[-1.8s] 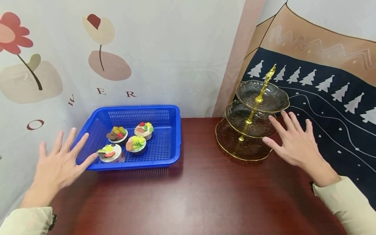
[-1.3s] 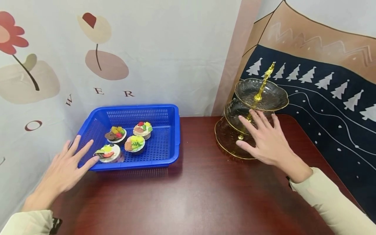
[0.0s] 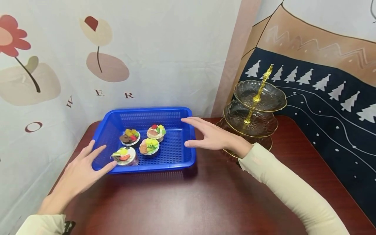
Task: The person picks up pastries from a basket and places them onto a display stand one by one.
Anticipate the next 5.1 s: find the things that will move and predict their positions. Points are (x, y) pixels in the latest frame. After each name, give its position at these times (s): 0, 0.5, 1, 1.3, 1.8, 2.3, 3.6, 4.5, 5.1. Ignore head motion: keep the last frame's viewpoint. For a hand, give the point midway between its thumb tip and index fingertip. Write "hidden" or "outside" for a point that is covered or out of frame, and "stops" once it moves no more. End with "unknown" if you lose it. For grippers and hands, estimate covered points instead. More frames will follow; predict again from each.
blue plastic basket: (146, 140) (155, 141) (162, 142) (165, 143) (169, 145) (173, 146) stops
cupcake with yellow and kiwi topping in a brown cup: (149, 148) (158, 149) (165, 150) (167, 151) (171, 152) (174, 153) (171, 154) (222, 114) (276, 91)
cream cupcake with red, green, yellow and pink fruit: (156, 133) (164, 134) (170, 135) (172, 134) (175, 136) (177, 136) stops
white-topped pastry with fruit and chocolate garnish: (125, 157) (134, 158) (141, 159) (144, 160) (148, 161) (152, 163) stops
chocolate cupcake with fruit topping: (130, 137) (138, 138) (145, 139) (147, 140) (151, 141) (154, 142) stops
left hand: (104, 154) (113, 156) (120, 159) (123, 160) (127, 162) (129, 166) (124, 170) stops
right hand: (178, 132) (169, 140) (163, 145) (164, 148) (166, 149) (169, 151) (165, 156) (213, 113) (268, 91)

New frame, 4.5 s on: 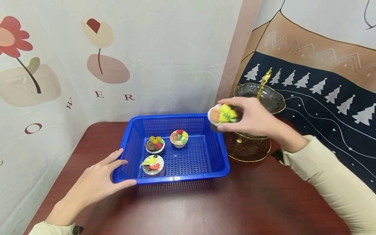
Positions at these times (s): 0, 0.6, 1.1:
cupcake with yellow and kiwi topping in a brown cup: (222, 116) (274, 93) (274, 97)
right hand: (214, 115) (267, 94) (268, 95)

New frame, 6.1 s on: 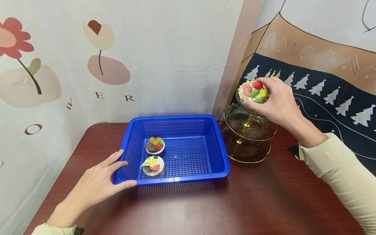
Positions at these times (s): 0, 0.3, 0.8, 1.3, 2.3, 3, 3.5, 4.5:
cream cupcake with red, green, yellow and pink fruit: (253, 93) (251, 96) (250, 97) (256, 101) stops
white-topped pastry with fruit and chocolate garnish: (153, 166) (153, 166) (153, 166) (153, 166) (153, 166) (151, 165) (150, 165) (191, 135)
right hand: (245, 92) (245, 94) (241, 95) (186, 130) (149, 166) (145, 169) (144, 166) (181, 137)

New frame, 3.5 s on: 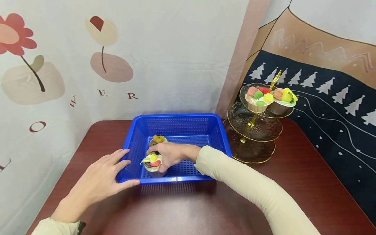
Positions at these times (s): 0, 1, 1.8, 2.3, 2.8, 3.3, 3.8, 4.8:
white-topped pastry with fruit and chocolate garnish: (153, 163) (194, 134) (239, 129) (248, 129) (262, 129) (270, 127) stops
right hand: (147, 164) (184, 136) (231, 127) (242, 125) (255, 123) (263, 123) (262, 127) (179, 129)

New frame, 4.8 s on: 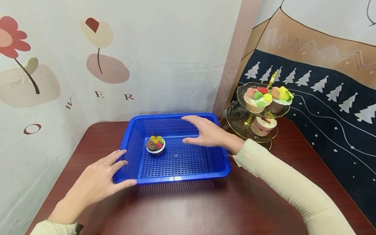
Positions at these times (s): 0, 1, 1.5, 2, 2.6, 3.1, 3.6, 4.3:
chocolate cupcake with fruit topping: (156, 145) (156, 145) (154, 144) (157, 145) (186, 131) (218, 128) (238, 126) (250, 124)
right hand: (177, 129) (150, 141) (148, 145) (151, 147) (178, 134) (211, 128) (232, 125) (243, 123)

